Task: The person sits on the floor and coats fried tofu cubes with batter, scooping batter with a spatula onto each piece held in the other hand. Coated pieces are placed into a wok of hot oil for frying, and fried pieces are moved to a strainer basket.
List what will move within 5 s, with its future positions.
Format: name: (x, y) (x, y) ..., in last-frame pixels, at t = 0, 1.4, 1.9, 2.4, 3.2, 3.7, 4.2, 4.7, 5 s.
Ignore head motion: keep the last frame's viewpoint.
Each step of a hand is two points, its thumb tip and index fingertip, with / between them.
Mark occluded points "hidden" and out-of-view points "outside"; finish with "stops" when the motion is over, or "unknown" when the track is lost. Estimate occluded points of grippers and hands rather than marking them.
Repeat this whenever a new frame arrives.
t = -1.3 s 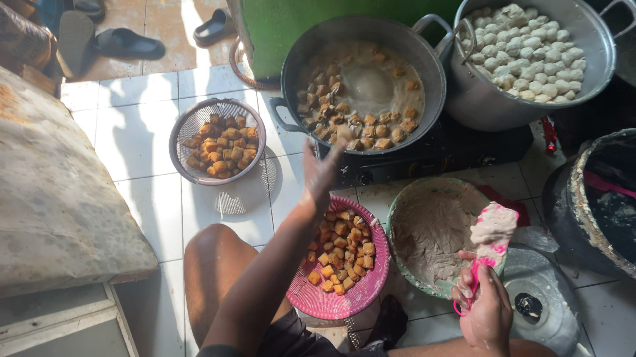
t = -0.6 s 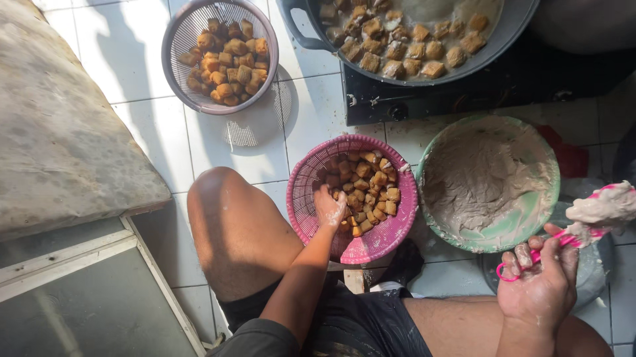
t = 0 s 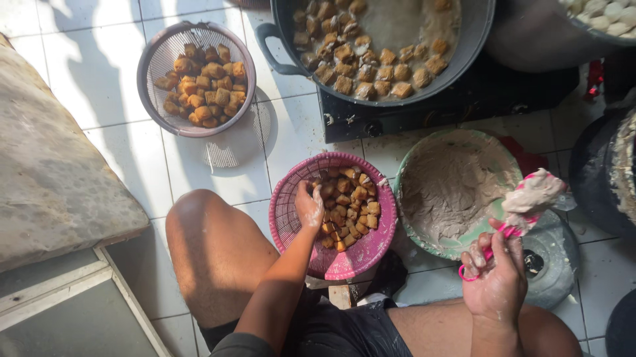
pink plastic spatula: (515, 223) (464, 215) (447, 215) (446, 220) (492, 193) (430, 210) (414, 190) (466, 163) (453, 164)
fried tofu cube: hidden (426, 235) (430, 199) (407, 196) hidden hidden hidden hidden hidden
left hand: (320, 178)/(308, 176) (418, 232)/(427, 223) (420, 211)/(421, 204) (415, 207)/(413, 182) (317, 140)/(309, 125) (341, 241)/(337, 221) (335, 231)/(332, 211) (342, 210)/(335, 206) (383, 185)/(374, 176)
right hand: (501, 234)/(494, 223) (443, 233)/(435, 235) (447, 235)/(428, 233) (455, 237)/(463, 221) (486, 215)/(470, 204) (431, 216)/(433, 212) (409, 193)/(406, 190) (462, 182)/(455, 179) (431, 182)/(435, 180)

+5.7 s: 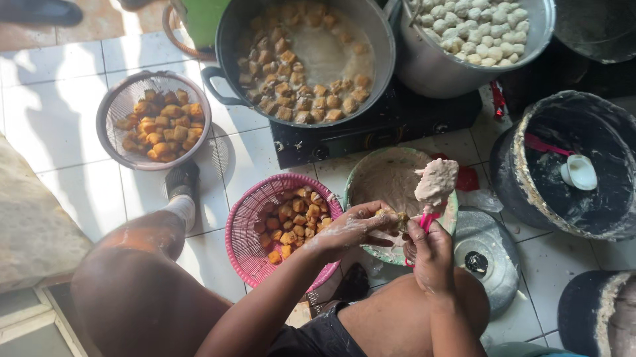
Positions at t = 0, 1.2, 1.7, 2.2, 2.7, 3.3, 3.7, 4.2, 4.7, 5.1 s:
pink plastic spatula: (429, 208) (406, 228) (415, 203) (448, 216) (444, 225) (411, 223) (404, 224) (407, 220) (391, 218) (402, 205)
fried tofu cube: (392, 219) (367, 210) (309, 188) hidden hidden hidden hidden hidden hidden hidden
fried tofu cube: hidden hidden hidden hidden hidden (367, 238) (377, 238) (374, 240) (363, 210) (358, 205)
left hand: (388, 215)/(392, 222) (382, 231)/(379, 194) (331, 183)/(310, 185) (291, 212)/(286, 194) (286, 232)/(280, 214) (361, 239)/(377, 231) (371, 242)/(369, 231) (372, 242)/(377, 239) (370, 212)/(366, 203) (363, 206)/(364, 197)
right hand: (414, 224)/(410, 231) (411, 236)/(418, 219) (407, 230)/(408, 212) (441, 227)/(426, 213) (448, 232)/(425, 224) (384, 245)/(386, 238) (381, 246)/(383, 236) (393, 240)/(385, 241) (396, 235)/(380, 237) (403, 232)/(390, 222)

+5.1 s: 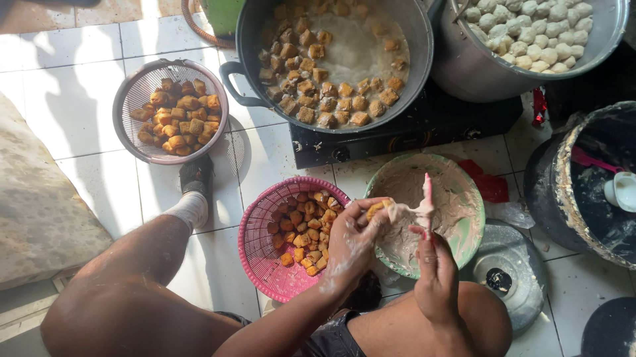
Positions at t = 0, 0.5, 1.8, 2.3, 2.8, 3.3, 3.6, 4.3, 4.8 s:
pink plastic spatula: (427, 213) (413, 217) (452, 212) (400, 221) (400, 210) (460, 234) (450, 235) (433, 230) (444, 230)
fried tofu cube: (380, 210) (399, 211) hidden hidden hidden hidden hidden hidden hidden
fried tofu cube: hidden hidden hidden hidden hidden hidden hidden (386, 233) (411, 247)
left hand: (385, 212)/(386, 202) (403, 237)/(391, 200) (300, 143)/(285, 121) (303, 271)/(299, 239) (303, 261)/(298, 245) (296, 253)/(292, 240) (295, 245)/(292, 222) (387, 245)/(384, 221) (398, 281)/(416, 268)
right hand: (426, 242)/(412, 230) (416, 243)/(406, 235) (449, 235)/(431, 226) (405, 233)/(405, 226) (398, 212)/(393, 204) (461, 249)/(455, 247) (454, 248)/(446, 249) (409, 250)/(410, 243) (421, 251)/(418, 249)

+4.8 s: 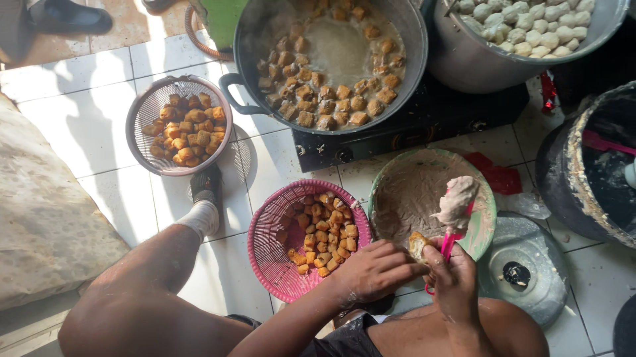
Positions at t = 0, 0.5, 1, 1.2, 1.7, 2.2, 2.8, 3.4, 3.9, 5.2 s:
pink plastic spatula: (453, 226) (468, 229) (418, 234) (422, 225) (425, 226) (445, 217) (421, 239) (412, 222) (420, 215) (422, 216)
fried tofu cube: (419, 245) (429, 242) (385, 201) (397, 200) (392, 212) hidden hidden hidden hidden hidden
left hand: (407, 280)/(424, 265) (418, 255)/(418, 239) (385, 202)/(381, 203) (395, 215)/(391, 207) (400, 228)/(392, 195) (313, 100)/(277, 71) (327, 264)/(314, 231) (343, 220)/(336, 209) (388, 246)/(376, 236) (383, 239)/(388, 241)
right hand: (431, 249)/(428, 247) (442, 246)/(436, 241) (429, 248)/(402, 248) (424, 247)/(413, 233) (432, 243)/(440, 223) (448, 235)/(426, 229) (432, 255)/(429, 251) (414, 242)/(407, 239) (395, 241)/(398, 235) (400, 241)/(402, 241)

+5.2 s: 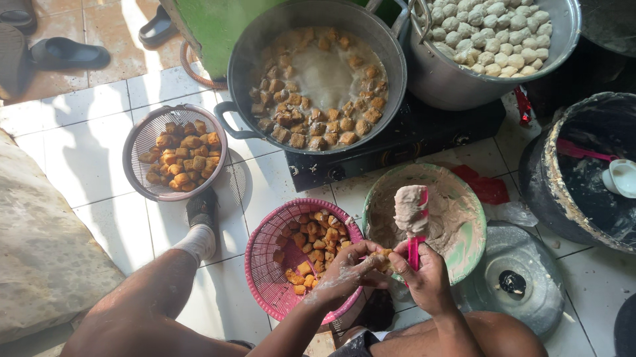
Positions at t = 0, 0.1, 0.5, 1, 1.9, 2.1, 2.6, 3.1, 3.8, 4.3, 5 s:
pink plastic spatula: (412, 230) (408, 234) (407, 232) (391, 234) (419, 220) (434, 215) (406, 239) (389, 237) (434, 240) (436, 247) (444, 269)
fried tofu cube: (384, 258) (380, 254) (379, 243) (357, 223) (323, 189) hidden hidden hidden hidden hidden hidden
fried tofu cube: hidden hidden hidden hidden hidden hidden hidden hidden (405, 262) (406, 267) (414, 299)
black stove knob: (337, 175) (337, 175) (337, 175) (337, 175) (337, 175) (337, 175) (337, 175) (337, 175) (337, 175) (337, 175) (329, 190)
left hand: (377, 255)/(382, 256) (375, 252)/(380, 255) (370, 241)/(372, 246) (373, 234)/(375, 232) (327, 192)/(319, 188) (304, 142)/(285, 129) (327, 282)/(315, 257) (311, 279)/(307, 264) (399, 260)/(406, 261) (384, 236)/(382, 228) (331, 197)/(329, 197)
right hand: (393, 256)/(396, 256) (387, 264)/(391, 256) (392, 254)/(389, 252) (399, 249)/(390, 238) (422, 240)/(422, 231) (435, 235)/(422, 230) (410, 249)/(409, 243) (389, 243)/(382, 240) (412, 262)/(416, 257) (418, 264)/(416, 261) (428, 297)/(422, 291)

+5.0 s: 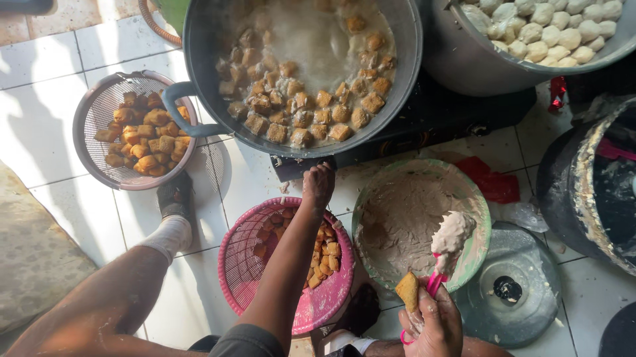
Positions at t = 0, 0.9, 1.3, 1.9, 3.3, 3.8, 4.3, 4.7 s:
pink plastic spatula: (443, 263) (451, 267) (456, 268) (460, 280) (465, 278) (465, 279) stops
fried tofu cube: (407, 291) (415, 296) (420, 297) (425, 312) (429, 310) (428, 313) (431, 316) (432, 317)
left hand: (327, 169)/(325, 168) (336, 165)/(329, 173) (339, 168)/(331, 174) (324, 161)/(338, 163) (334, 157)/(330, 161) (333, 157)/(321, 164) stops
right hand: (423, 291)/(416, 283) (431, 295)/(420, 287) (436, 299)/(425, 291) (440, 284)/(424, 282) (447, 297)/(443, 282) (445, 296)/(443, 281) (446, 289)/(423, 285) (447, 300)/(441, 286)

